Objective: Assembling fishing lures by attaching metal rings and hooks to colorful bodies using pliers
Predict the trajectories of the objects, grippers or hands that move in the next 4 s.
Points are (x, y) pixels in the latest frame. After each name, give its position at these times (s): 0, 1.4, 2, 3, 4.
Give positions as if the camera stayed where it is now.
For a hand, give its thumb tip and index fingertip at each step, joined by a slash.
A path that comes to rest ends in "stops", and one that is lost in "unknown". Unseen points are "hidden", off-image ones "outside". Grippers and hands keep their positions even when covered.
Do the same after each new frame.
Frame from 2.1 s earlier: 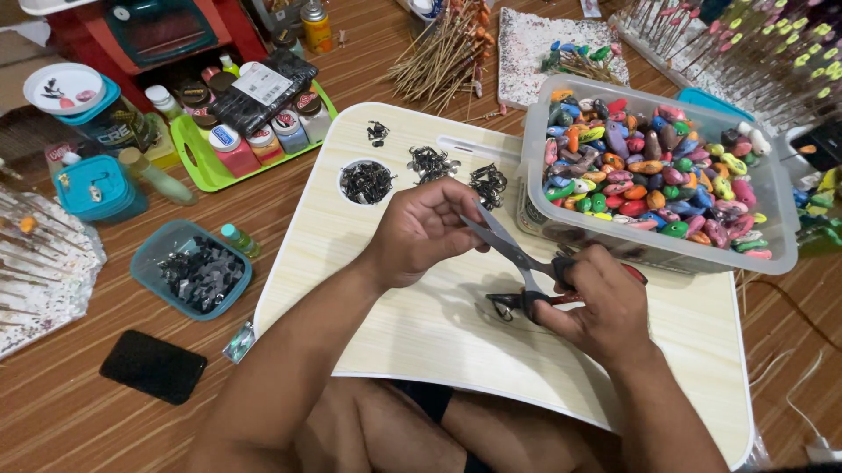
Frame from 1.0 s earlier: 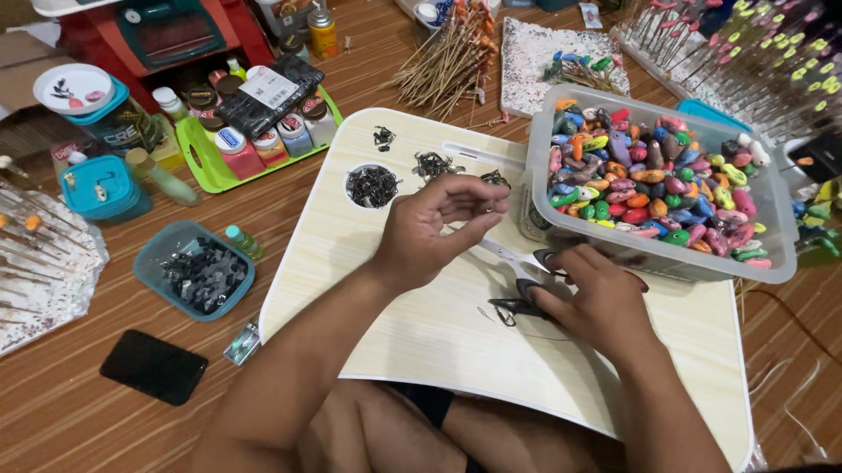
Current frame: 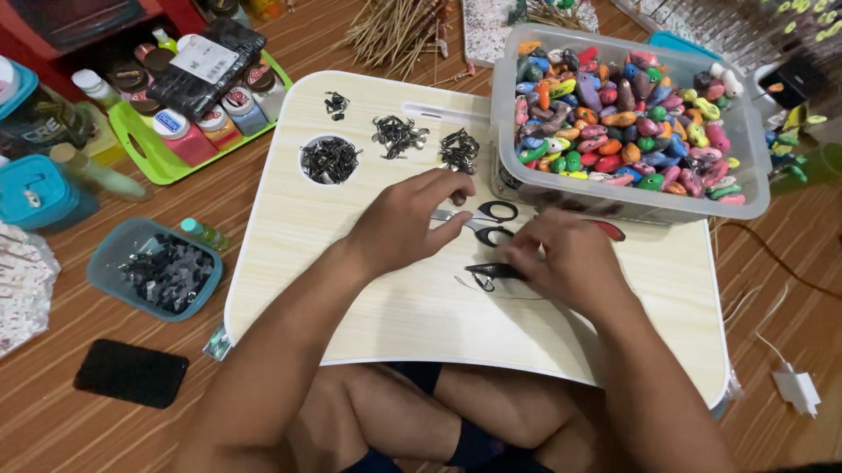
small lure body with hook: (458, 200) (453, 206) (455, 204) (446, 184) (458, 211)
small thin wire piece: (464, 282) (452, 295) hidden hidden hidden
left hand: (463, 217)/(475, 191) (462, 210)/(454, 193) (466, 205)/(468, 187) (457, 178)/(469, 169) (471, 209)/(479, 198)
right hand: (510, 253)/(519, 246) (465, 298)/(464, 288) (456, 292)/(463, 284) (525, 220)/(525, 208) (516, 242)/(514, 230)

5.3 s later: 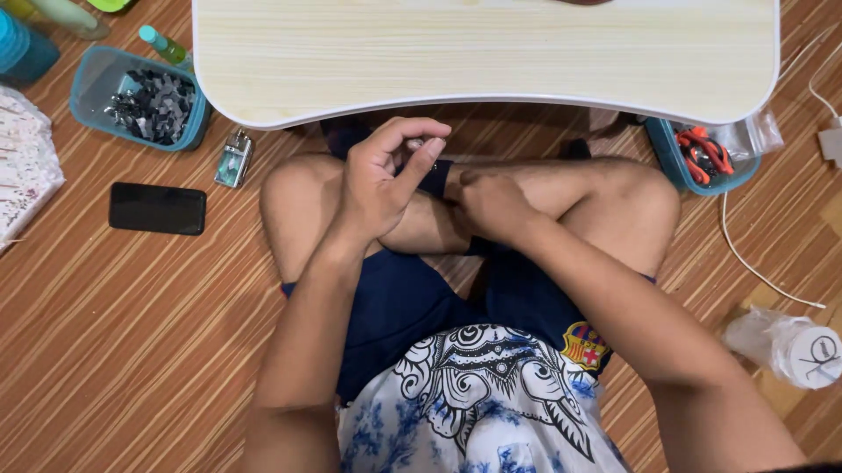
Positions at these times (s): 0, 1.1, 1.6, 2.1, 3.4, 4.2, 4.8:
small lure body with hook: (421, 147) (423, 137) outside outside outside outside outside
left hand: (439, 145)/(450, 129) (435, 136)/(445, 120) outside outside outside outside outside
right hand: (456, 207)/(462, 206) (464, 205)/(465, 192) outside outside outside outside outside

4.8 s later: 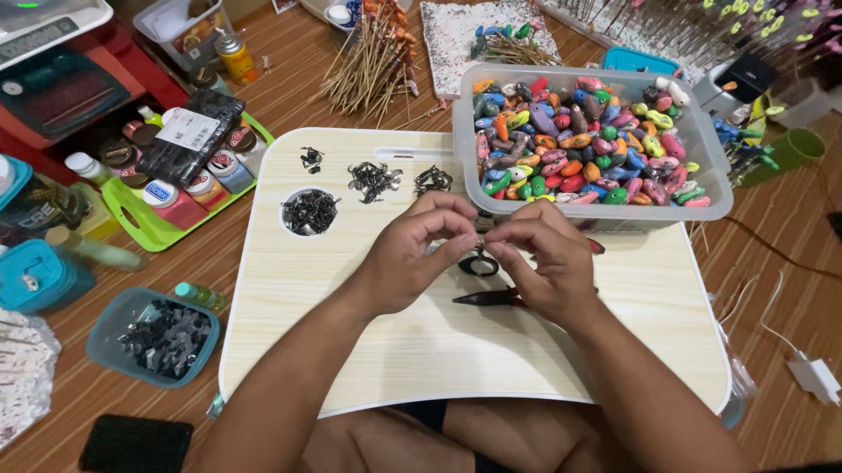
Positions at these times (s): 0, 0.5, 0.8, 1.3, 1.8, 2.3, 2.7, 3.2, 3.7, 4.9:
small lure body with hook: (468, 242) (471, 239) (471, 231) (452, 216) (447, 213) (450, 200) (453, 205) (441, 198) (438, 200) (467, 229)
small thin wire piece: (482, 236) (482, 235) (479, 235) (484, 232) (539, 213) (483, 204) (476, 217) (479, 228) (473, 234) (477, 241)
left hand: (469, 242)/(473, 241) (478, 245)/(476, 230) (477, 247)/(482, 234) (465, 223)/(468, 215) (454, 214)/(454, 209) (445, 200)/(447, 177) (434, 198)/(448, 174) (416, 192)/(436, 169) (413, 195)/(433, 171) (454, 227)/(471, 209)
right hand: (487, 242)/(486, 235) (488, 241)/(484, 231) (486, 241)/(480, 231) (498, 240)/(493, 235) (557, 219)/(564, 209) (494, 212)/(495, 201) (484, 228)/(485, 218) (488, 235)/(492, 221) (478, 241)/(485, 229) (478, 242)/(488, 231)

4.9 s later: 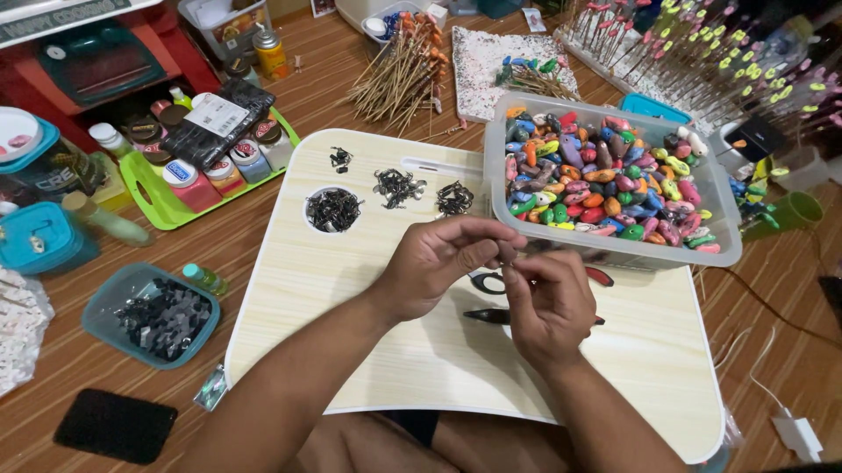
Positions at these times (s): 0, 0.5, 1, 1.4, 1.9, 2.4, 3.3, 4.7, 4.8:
small lure body with hook: (505, 251) (513, 249) (496, 248) (501, 267) (499, 274) (502, 277) (519, 257) (523, 268) (519, 267)
left hand: (493, 246)/(511, 233) (521, 260)/(522, 232) (497, 245)/(505, 236) (505, 268)/(513, 257) (508, 271)/(511, 264) (513, 287)/(516, 277) (527, 283)/(523, 242) (515, 270)/(523, 269) (514, 269)/(520, 272)
right hand: (509, 265)/(519, 256) (507, 259)/(510, 251) (581, 240)/(580, 231) (522, 265)/(518, 244) (523, 272)/(521, 267) (547, 278)/(538, 291) (538, 268)/(535, 253) (541, 272)/(539, 260) (534, 275)/(537, 261)

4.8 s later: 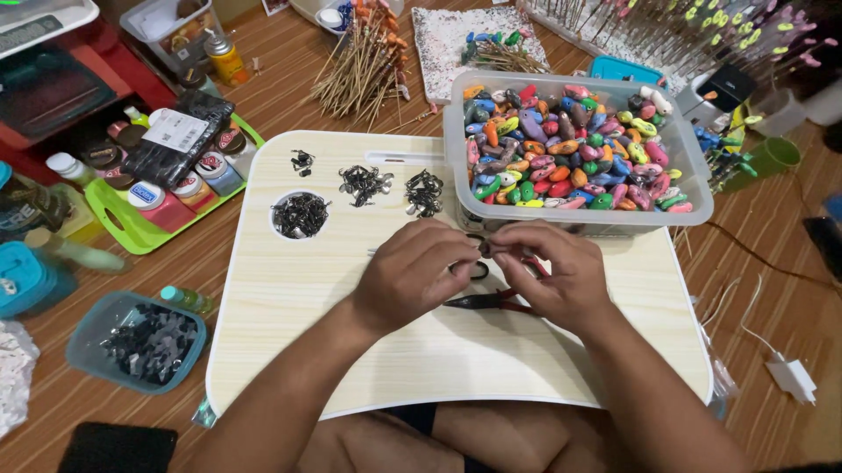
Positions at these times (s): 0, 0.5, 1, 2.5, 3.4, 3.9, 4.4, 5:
small lure body with hook: (479, 247) (487, 245) (488, 247) (483, 261) (490, 255) (483, 261) (479, 255) (460, 227)
left hand: (472, 250)/(478, 253) (477, 257)/(474, 229) (470, 247)/(476, 241) (486, 258)/(488, 248) (490, 264)/(497, 260) (481, 257)/(482, 246) (479, 267)/(456, 251) (446, 223)/(437, 212)
right hand: (498, 253)/(498, 238) (501, 249)/(502, 235) (517, 252)/(515, 242) (504, 250)/(501, 243) (508, 247)/(504, 242) (507, 244)/(507, 237) (496, 247)/(487, 238) (487, 252)/(480, 241)

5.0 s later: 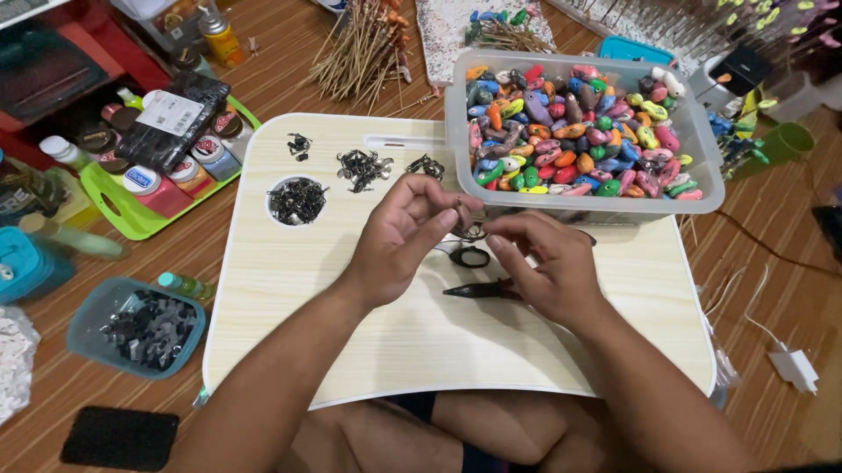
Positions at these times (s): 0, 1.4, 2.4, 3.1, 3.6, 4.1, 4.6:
small lure body with hook: (464, 217) (478, 248) (484, 245) (484, 242) (481, 247) (480, 247) (438, 214)
left hand: (450, 213)/(441, 201) (471, 236)/(468, 232) (484, 260)/(492, 230) (482, 259)/(486, 211) (472, 246)/(479, 218) (474, 247)/(477, 216) (439, 230)/(439, 194)
right hand: (492, 243)/(484, 230) (495, 263)/(496, 239) (511, 259)/(515, 235) (500, 269)/(513, 242) (485, 275)/(507, 258) (482, 275)/(504, 259) (528, 313)/(525, 274)

